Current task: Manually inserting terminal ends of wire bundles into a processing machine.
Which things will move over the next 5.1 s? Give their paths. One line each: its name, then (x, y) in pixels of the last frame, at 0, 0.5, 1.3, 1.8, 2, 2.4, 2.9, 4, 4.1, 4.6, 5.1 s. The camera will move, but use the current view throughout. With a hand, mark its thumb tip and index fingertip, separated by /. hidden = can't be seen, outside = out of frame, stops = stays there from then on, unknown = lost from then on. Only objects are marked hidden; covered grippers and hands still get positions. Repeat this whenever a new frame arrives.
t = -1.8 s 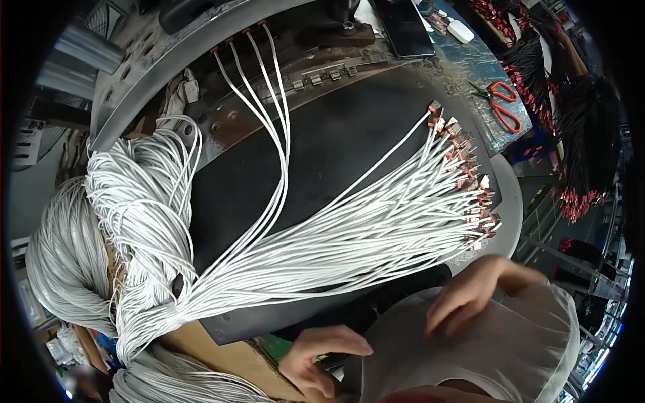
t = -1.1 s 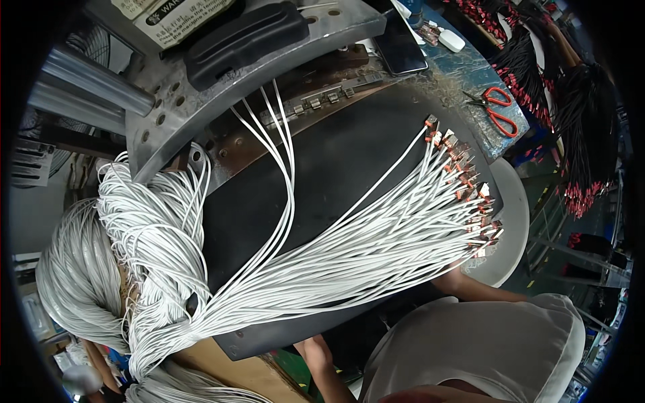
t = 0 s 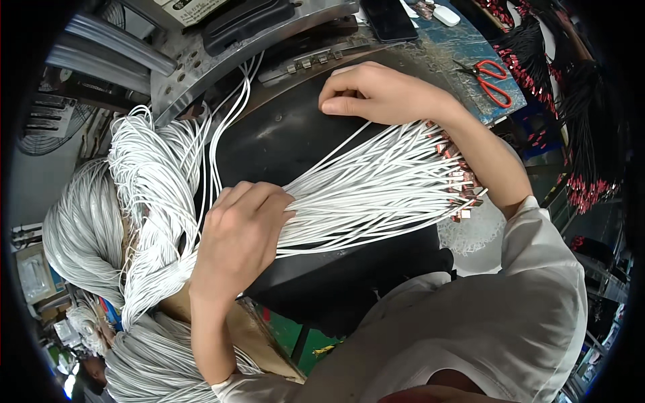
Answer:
metal connector jig bar: (314, 60) (314, 60) (314, 60) (314, 60) (306, 63) (303, 78) (310, 79) (319, 85) (322, 82) (322, 90) (337, 88)
bunch of four white USB cables: (216, 146) (216, 146) (216, 146) (216, 146) (216, 146) (216, 146) (216, 146) (216, 146) (216, 146) (216, 146) (238, 69)
bunch of four white USB cables: (294, 191) (341, 125) (289, 97) (375, 158) (327, 200) (337, 194) (342, 192) (353, 183) (353, 183) (354, 182) (363, 156)
left hand: (283, 215)/(281, 197) (255, 171)/(250, 162) (229, 154)/(235, 153) (391, 92)/(401, 95) (341, 108)/(353, 110) (326, 125)/(331, 122) (331, 126)/(330, 128) (317, 120)/(331, 129) (317, 122)/(336, 133) (318, 120)/(340, 128) (277, 86)/(268, 70)
right hand: (326, 118)/(324, 109) (422, 119)/(410, 100) (349, 112)/(361, 109) (347, 53)/(338, 87) (324, 68)/(327, 52) (323, 81)/(332, 82) (323, 79)/(322, 95) (337, 107)/(332, 94) (339, 105)/(334, 90) (343, 109)/(333, 95) (307, 45)/(294, 35)

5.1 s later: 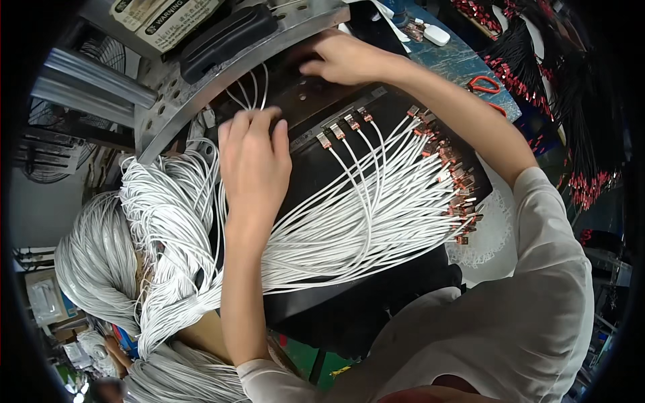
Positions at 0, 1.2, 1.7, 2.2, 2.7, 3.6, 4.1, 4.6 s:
bunch of four white USB cables: (367, 186) (367, 186) (361, 143) (294, 189) (291, 168) (291, 157) stops
left hand: (281, 123)/(271, 107) (259, 228)/(250, 213) (396, 186)/(375, 168) (325, 104)/(306, 114) (285, 95)/(265, 103) (298, 303)/(294, 292) (269, 240)/(263, 230) (285, 236)/(270, 221)
right hand: (306, 77)/(293, 67) (354, 74)/(351, 64) (383, 99)/(374, 89) (286, 42)/(279, 36) (274, 42)/(267, 34) (456, 223)/(424, 215) (440, 220)/(425, 223) (353, 279)/(343, 275)

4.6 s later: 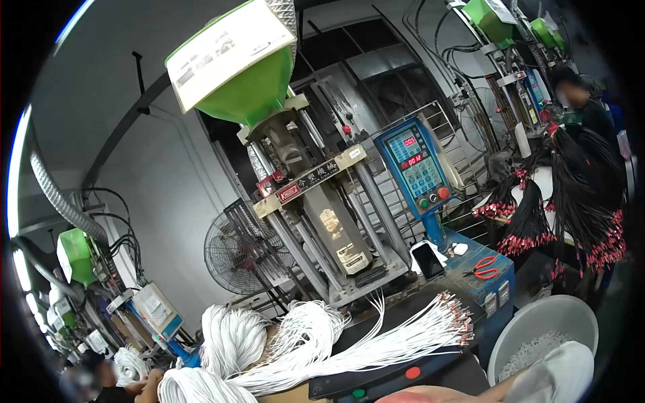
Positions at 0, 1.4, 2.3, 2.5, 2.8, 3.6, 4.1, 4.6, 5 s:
metal connector jig bar: (386, 292) (386, 292) (386, 292) (386, 292) (386, 292) (386, 292) (386, 292) (392, 305) (385, 300)
bunch of four white USB cables: hidden hidden hidden (388, 335) (392, 324) (379, 312) (412, 321) (388, 337) (390, 340)
left hand: (368, 357)/(363, 353) outside (384, 350)/(384, 346) (386, 341)/(386, 338) (386, 335)/(385, 334) (363, 327)/(361, 327) (420, 293)/(429, 295) (391, 318)/(396, 318) (393, 319)/(395, 321)
right hand: outside outside (425, 400)/(435, 398) outside outside (395, 317)/(394, 312) (395, 280)/(397, 293) (399, 306)/(402, 296) (390, 300)/(393, 309)

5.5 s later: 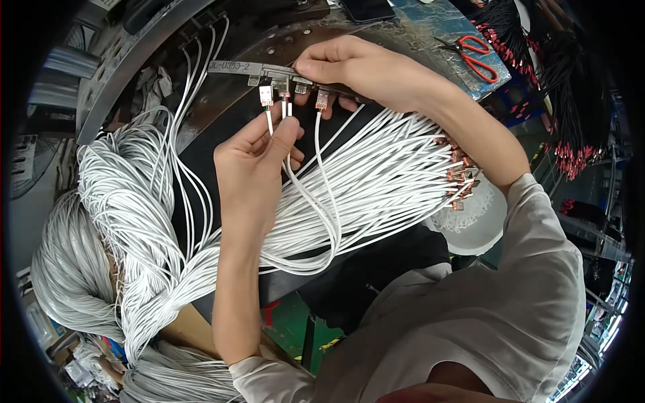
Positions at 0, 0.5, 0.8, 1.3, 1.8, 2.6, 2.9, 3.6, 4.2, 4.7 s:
metal connector jig bar: (202, 22) (202, 22) (202, 22) (202, 22) (202, 22) (265, 53) stops
metal connector jig bar: (277, 75) (267, 85) (282, 75) (288, 76) (301, 80) (301, 80) (301, 80) hidden hidden hidden
bunch of four white USB cables: (179, 166) (179, 166) (179, 166) (179, 166) (176, 121) hidden hidden hidden hidden hidden
bunch of four white USB cables: (316, 196) (325, 192) (333, 190) (341, 183) (346, 148) (346, 148) (346, 148) (225, 38) (253, 128) (246, 132)
left hand: (295, 121)/(296, 118) (290, 116)/(290, 113) (303, 134)/(300, 124) (320, 137)/(315, 120) (252, 98)/(237, 73) (72, 211)/(71, 205) (275, 201)/(247, 175) (268, 34)/(258, 50) (239, 47)/(228, 61) (236, 54)/(207, 67)
right hand: (293, 70)/(296, 92) (292, 93)/(290, 97) (305, 98)/(298, 84) (308, 96)/(299, 77) (279, 43)/(262, 29) (301, 34)/(300, 24) (353, 39)/(345, 30) outside (214, 2)/outside (211, 26)/(198, 5)

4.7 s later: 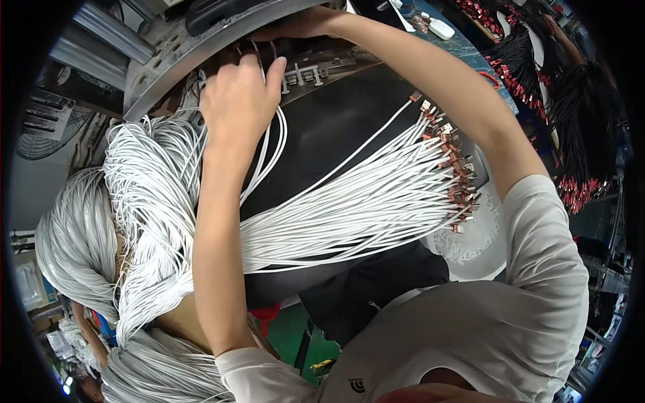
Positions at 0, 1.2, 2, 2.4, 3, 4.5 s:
metal connector jig bar: (307, 74) (307, 74) (307, 74) (307, 74) (307, 74) (314, 88)
bunch of four white USB cables: (274, 141) (283, 140) (227, 114) (214, 143) stops
bunch of four white USB cables: hidden hidden hidden (275, 129) (381, 162) (332, 204)
translucent plastic sprue: (301, 75) (301, 75) (350, 118) hidden hidden hidden
left hand: (280, 67)/(252, 74) (283, 291)/(275, 284) (239, 166)/(242, 148) (240, 173)/(239, 166) (420, 119)/(425, 123) (326, 133)/(328, 134)
right hand: (258, 38)/(249, 15) (442, 216)/(407, 215) (359, 93)/(358, 87) (330, 147)/(321, 125) (404, 36)/(385, 54) (329, 92)/(324, 102)

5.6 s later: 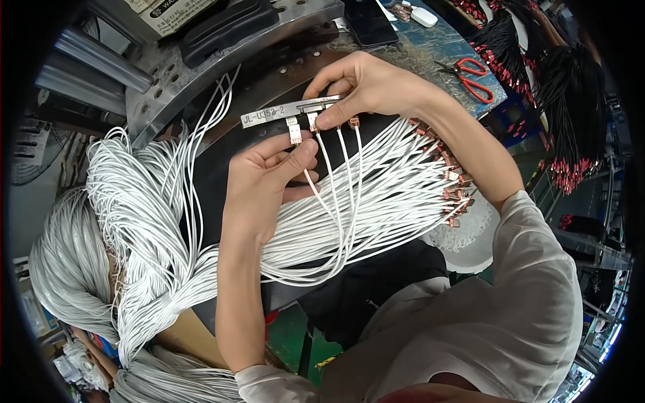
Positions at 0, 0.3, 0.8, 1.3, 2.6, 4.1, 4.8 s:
metal connector jig bar: (300, 108) (301, 113) (297, 116) (315, 107) (314, 108) (218, 35) hidden
bunch of four white USB cables: (343, 201) (351, 193) (350, 187) (347, 180) (344, 153) (255, 140) (255, 140)
left hand: (313, 145)/(313, 141) (300, 136)/(299, 140) (272, 127)/(265, 136) (252, 87)/(249, 78) (368, 187)/(339, 151) (311, 375)/(346, 323) (279, 298)/(274, 287)
right hand: (322, 124)/(310, 105) (323, 119)/(311, 103) (309, 126)/(304, 105) (293, 35)/(287, 21) (363, 96)/(355, 85) (444, 315)/(412, 317) (437, 210)/(401, 206)

